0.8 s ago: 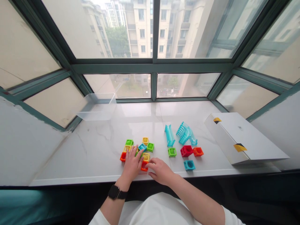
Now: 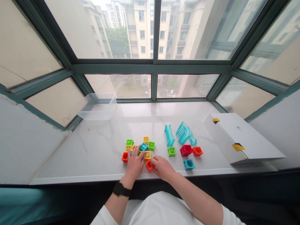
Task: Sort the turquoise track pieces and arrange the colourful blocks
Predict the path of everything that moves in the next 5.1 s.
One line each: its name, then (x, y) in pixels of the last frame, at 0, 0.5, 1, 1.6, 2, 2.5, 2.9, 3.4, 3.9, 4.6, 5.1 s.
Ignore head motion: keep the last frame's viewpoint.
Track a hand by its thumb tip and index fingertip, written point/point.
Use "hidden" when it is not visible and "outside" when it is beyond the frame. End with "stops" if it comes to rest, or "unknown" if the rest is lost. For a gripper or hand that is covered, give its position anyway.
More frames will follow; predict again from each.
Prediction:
orange cube block: (150, 166) (158, 156) (164, 154) (162, 155) (165, 156) (169, 159) (176, 159) (199, 159) (205, 150) (198, 148) (198, 148)
left hand: (143, 156)/(146, 154) (143, 155)/(146, 153) (159, 163)/(161, 157) (160, 163)/(161, 158) (161, 164)/(161, 160) (166, 165)/(164, 153) (175, 166)/(171, 154) (195, 164)/(198, 154) (201, 155)/(203, 145) (196, 153)/(198, 142) (160, 147)/(160, 140)
right hand: (153, 167)/(151, 166) (162, 159)/(159, 158) (167, 157)/(163, 155) (166, 161)/(163, 160) (168, 161)/(165, 150) (171, 163)/(170, 149) (176, 164)/(176, 149) (199, 162)/(201, 149) (208, 153)/(208, 144) (201, 152)/(200, 142) (200, 151)/(200, 142)

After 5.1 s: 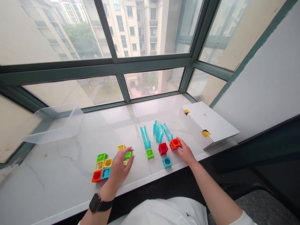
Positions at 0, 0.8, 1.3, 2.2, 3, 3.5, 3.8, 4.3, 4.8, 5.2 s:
yellow cube block: (124, 166) (124, 166) (124, 166) (129, 170) (135, 162) (134, 167) (134, 168) (139, 163) (149, 164) (154, 167)
left hand: (132, 157)/(132, 149) (111, 172)/(110, 165) (117, 168)/(119, 159) (116, 169)/(121, 158) (131, 175)/(131, 166) (132, 177)/(136, 163) (133, 177)/(137, 162) (136, 173)/(133, 161) (147, 173)/(145, 161) (152, 173)/(151, 165)
right hand: (176, 147)/(176, 137) (175, 146)/(174, 138) (132, 170)/(125, 166) (134, 175)/(130, 173) (139, 168)/(139, 156) (138, 174)/(136, 156) (138, 175)/(136, 158) (142, 171)/(142, 155) (154, 168)/(149, 158) (159, 169)/(153, 163)

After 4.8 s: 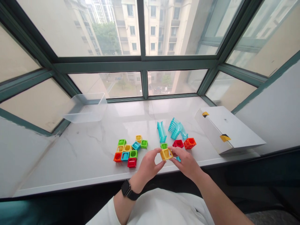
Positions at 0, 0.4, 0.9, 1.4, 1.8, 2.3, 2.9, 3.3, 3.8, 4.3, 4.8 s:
yellow cube block: (166, 154) (168, 159) (168, 160) (168, 160) (167, 160) stops
green cube block: (144, 144) (144, 144) (144, 144) (144, 144) (144, 144) (144, 144) (144, 144) (144, 144) (145, 152) (149, 153) (148, 152)
yellow cube block: (139, 139) (139, 139) (139, 139) (139, 139) (139, 139) (139, 139) (139, 139) (139, 139) (142, 145) (144, 151) (144, 151)
left hand: (163, 161)/(163, 151) (165, 164)/(165, 157) (164, 165)/(164, 159) (164, 166)/(164, 158) (157, 166)/(158, 157) (128, 156)/(126, 151) (132, 153)/(130, 146) (138, 147)/(140, 140) (140, 153)/(142, 149) (140, 154)/(143, 150) (141, 154)/(144, 147)
right hand: (171, 158)/(167, 148) (173, 162)/(168, 155) (173, 162)/(169, 155) (173, 162)/(168, 155) (171, 162)/(167, 154) (170, 162)/(166, 156) (158, 159)/(154, 154) (147, 153)/(144, 144) (149, 156)/(147, 156) (151, 157)/(150, 156) (152, 157)/(150, 156)

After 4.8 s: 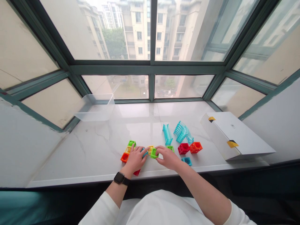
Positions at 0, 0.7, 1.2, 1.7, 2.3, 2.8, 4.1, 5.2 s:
green cube block: (154, 153) (165, 151) (164, 152) (165, 160) (168, 160) (183, 147) (172, 148) (170, 148)
cluster of joined colourful cube blocks: (133, 156) (139, 154) stops
left hand: (147, 155)/(150, 148) (150, 158)/(152, 153) (159, 157)/(161, 152) (158, 159)/(162, 157) (160, 158)/(164, 157) (163, 158)/(160, 153) (168, 154)/(168, 143) (168, 154)/(168, 143)
right hand: (158, 158)/(156, 157) (169, 156)/(169, 155) (168, 158)/(169, 146) (170, 164)/(169, 154) (171, 165)/(172, 155) (184, 153)/(187, 142) (179, 150)/(176, 143) (174, 150)/(170, 145)

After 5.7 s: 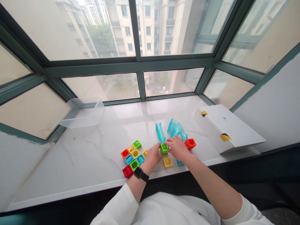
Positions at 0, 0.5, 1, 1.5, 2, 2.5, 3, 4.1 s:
yellow cube block: (146, 153) (146, 153) (146, 153) (146, 153) (146, 153) (145, 160) (147, 158) (154, 162)
left hand: (162, 154)/(164, 146) (162, 154)/(163, 145) (139, 156)/(140, 149) (136, 160)/(136, 155) (138, 162)/(137, 158) (139, 157)/(140, 149) (138, 156)/(141, 149) (152, 172)/(152, 160)
right hand: (168, 150)/(164, 145) (168, 150)/(164, 145) (168, 150)/(164, 145) (168, 150)/(164, 144) (153, 160)/(148, 154) (148, 161)/(144, 158) (148, 163)/(147, 156) (157, 169)/(154, 156)

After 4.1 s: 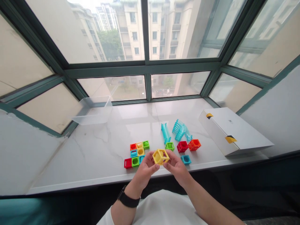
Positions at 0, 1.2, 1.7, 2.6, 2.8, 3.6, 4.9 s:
yellow cube block: (161, 157) (167, 160) (174, 159) stops
left hand: (159, 165)/(159, 155) (167, 168)/(165, 154) (169, 168)/(168, 156) (170, 165)/(170, 157) (170, 165)/(170, 156) (171, 165)/(170, 157) (160, 159)/(160, 155)
right hand: (164, 162)/(161, 152) (169, 164)/(168, 150) (180, 161)/(176, 152) (179, 162)/(174, 153) stops

